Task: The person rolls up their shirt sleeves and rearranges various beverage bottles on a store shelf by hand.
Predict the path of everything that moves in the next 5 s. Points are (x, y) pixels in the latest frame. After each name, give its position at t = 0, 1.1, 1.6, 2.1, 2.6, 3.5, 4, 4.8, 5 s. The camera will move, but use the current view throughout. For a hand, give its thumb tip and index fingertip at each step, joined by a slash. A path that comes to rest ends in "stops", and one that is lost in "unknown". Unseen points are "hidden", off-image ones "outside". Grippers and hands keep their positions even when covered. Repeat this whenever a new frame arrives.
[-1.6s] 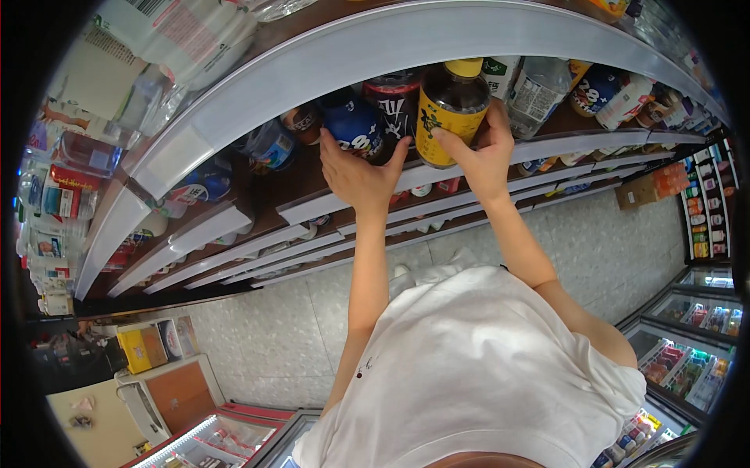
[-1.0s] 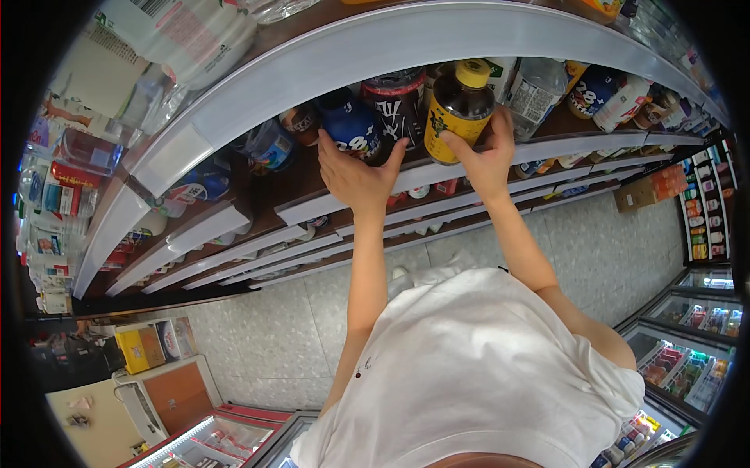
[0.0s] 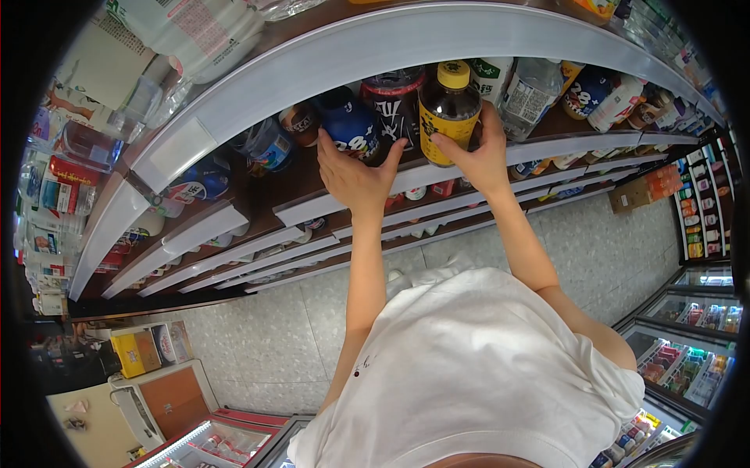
yellow-label tea bottle with yellow cap: (449, 115) (449, 118) (451, 120) (446, 118) (444, 119) (440, 119) (417, 122) (392, 135) (399, 136)
dark blue bottle with white lettering: (348, 124) (348, 128) (346, 128) (343, 129) (341, 127) (334, 132) (328, 131) (317, 131) (318, 131)
black-label bottle with red band: (393, 105) (393, 105) (393, 105) (393, 105) (393, 105) (393, 105) (365, 114) (357, 110) (357, 110)
left hand: (403, 140)/(320, 131) (410, 134)/(313, 125) (407, 139)/(309, 127) (398, 141)/(305, 124) (408, 135)/(309, 124) (377, 141)/(302, 122) (376, 139)/(296, 128) (375, 136)/(290, 134) (373, 137)/(290, 135)
right hand: (436, 135)/(462, 97) (431, 140)/(459, 99) (430, 140)/(460, 100) (428, 142)/(456, 101) (427, 138)/(456, 102) (420, 145)/(458, 97) (403, 140)/(434, 100) (393, 164)/(409, 103) (396, 166)/(413, 106)

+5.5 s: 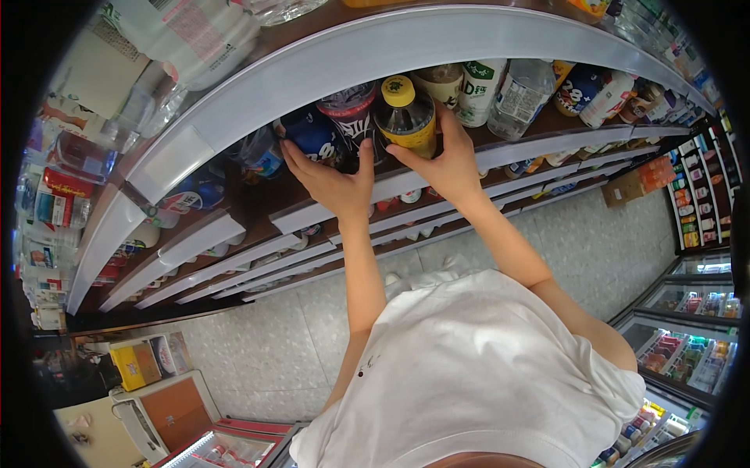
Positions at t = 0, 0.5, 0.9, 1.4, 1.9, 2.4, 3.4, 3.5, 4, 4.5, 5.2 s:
right hand: (394, 150)/(425, 99) (399, 147)/(448, 97) (426, 147)/(445, 117) (417, 154)/(439, 128) stops

